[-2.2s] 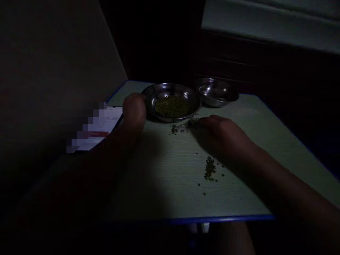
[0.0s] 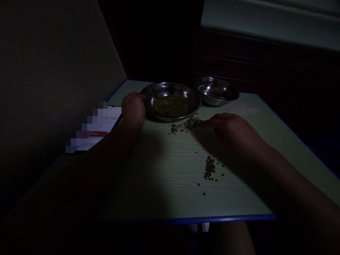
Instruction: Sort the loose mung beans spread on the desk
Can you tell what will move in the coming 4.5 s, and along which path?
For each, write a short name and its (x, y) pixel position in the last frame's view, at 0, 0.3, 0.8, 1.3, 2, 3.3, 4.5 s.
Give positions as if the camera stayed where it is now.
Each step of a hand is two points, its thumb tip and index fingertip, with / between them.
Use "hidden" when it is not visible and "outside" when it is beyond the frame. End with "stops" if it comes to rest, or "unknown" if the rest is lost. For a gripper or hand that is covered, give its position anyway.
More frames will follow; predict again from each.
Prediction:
small clear plastic scraper: (199, 127) (197, 127) (197, 127) (199, 129) (194, 129) (192, 134) (191, 132)
right hand: (217, 130)/(198, 130) (213, 131)/(197, 130) (212, 131)/(197, 132) (212, 134)/(198, 133) (207, 133)/(193, 132) (201, 139)/(185, 138) (204, 139)/(183, 136)

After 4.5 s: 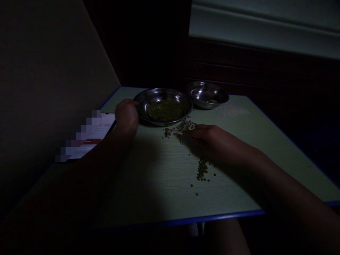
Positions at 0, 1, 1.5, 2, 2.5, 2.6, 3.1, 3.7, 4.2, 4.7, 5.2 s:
small clear plastic scraper: (185, 135) (201, 131) (219, 125) (209, 120) (199, 129) (201, 128) (209, 122) (226, 112) (214, 127) (226, 110) (210, 121)
right hand: (197, 141)/(177, 139) (212, 134)/(199, 140) (222, 125)/(211, 123) (217, 120)/(202, 118) (206, 132)/(192, 132) (211, 129)/(198, 129) (211, 124)/(200, 120) (226, 112)/(221, 105) (221, 129)/(210, 130) (232, 114)/(221, 110) (218, 125)/(205, 118)

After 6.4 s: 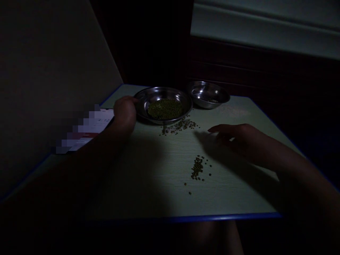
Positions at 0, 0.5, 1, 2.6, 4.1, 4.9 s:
small clear plastic scraper: (211, 137) (195, 152) (187, 150) (202, 126) (204, 126) (207, 120)
right hand: (217, 141)/(201, 138) (202, 156)/(187, 152) (201, 154)/(182, 145) (213, 132)/(196, 125) (212, 128)/(198, 120) (210, 122)/(206, 114)

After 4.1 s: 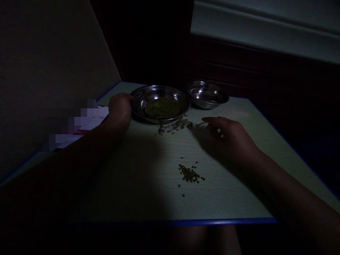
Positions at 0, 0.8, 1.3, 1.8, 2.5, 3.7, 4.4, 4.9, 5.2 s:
small clear plastic scraper: (202, 127) (205, 121) (204, 125) (199, 127) (201, 128) (201, 124) (201, 122) (222, 113) (203, 120)
right hand: (210, 130)/(196, 120) (209, 123)/(204, 115) (210, 126)/(202, 119) (206, 127)/(195, 121) (206, 130)/(197, 125) (204, 125)/(197, 120) (205, 122)/(199, 116) (229, 115)/(222, 107) (215, 123)/(200, 115)

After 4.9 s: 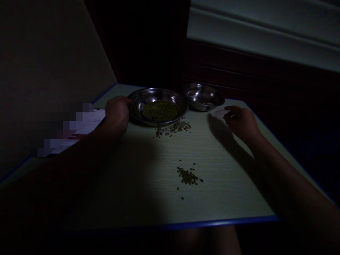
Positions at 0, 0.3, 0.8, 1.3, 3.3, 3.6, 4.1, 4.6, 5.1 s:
small clear plastic scraper: (219, 115) (201, 122) (197, 128) (194, 130) (192, 130) (192, 131) (190, 132) (194, 130) (202, 127)
right hand: (226, 117)/(219, 109) (212, 125)/(197, 117) (208, 131)/(193, 125) (206, 134)/(189, 129) (206, 132)/(190, 130) (205, 135)/(188, 130) (202, 137)/(187, 134) (202, 134)/(188, 127) (208, 129)/(199, 122)

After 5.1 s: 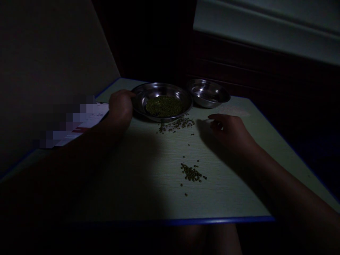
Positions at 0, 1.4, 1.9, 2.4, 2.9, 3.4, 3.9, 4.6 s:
small clear plastic scraper: (206, 125) (198, 125) (200, 129) (196, 130) (197, 130) (198, 130) (198, 130) (196, 133)
right hand: (212, 126)/(202, 119) (209, 127)/(194, 123) (212, 132)/(195, 126) (208, 134)/(192, 131) (208, 131)/(194, 127) (209, 133)/(194, 130) (212, 131)/(197, 127) (204, 138)/(191, 134)

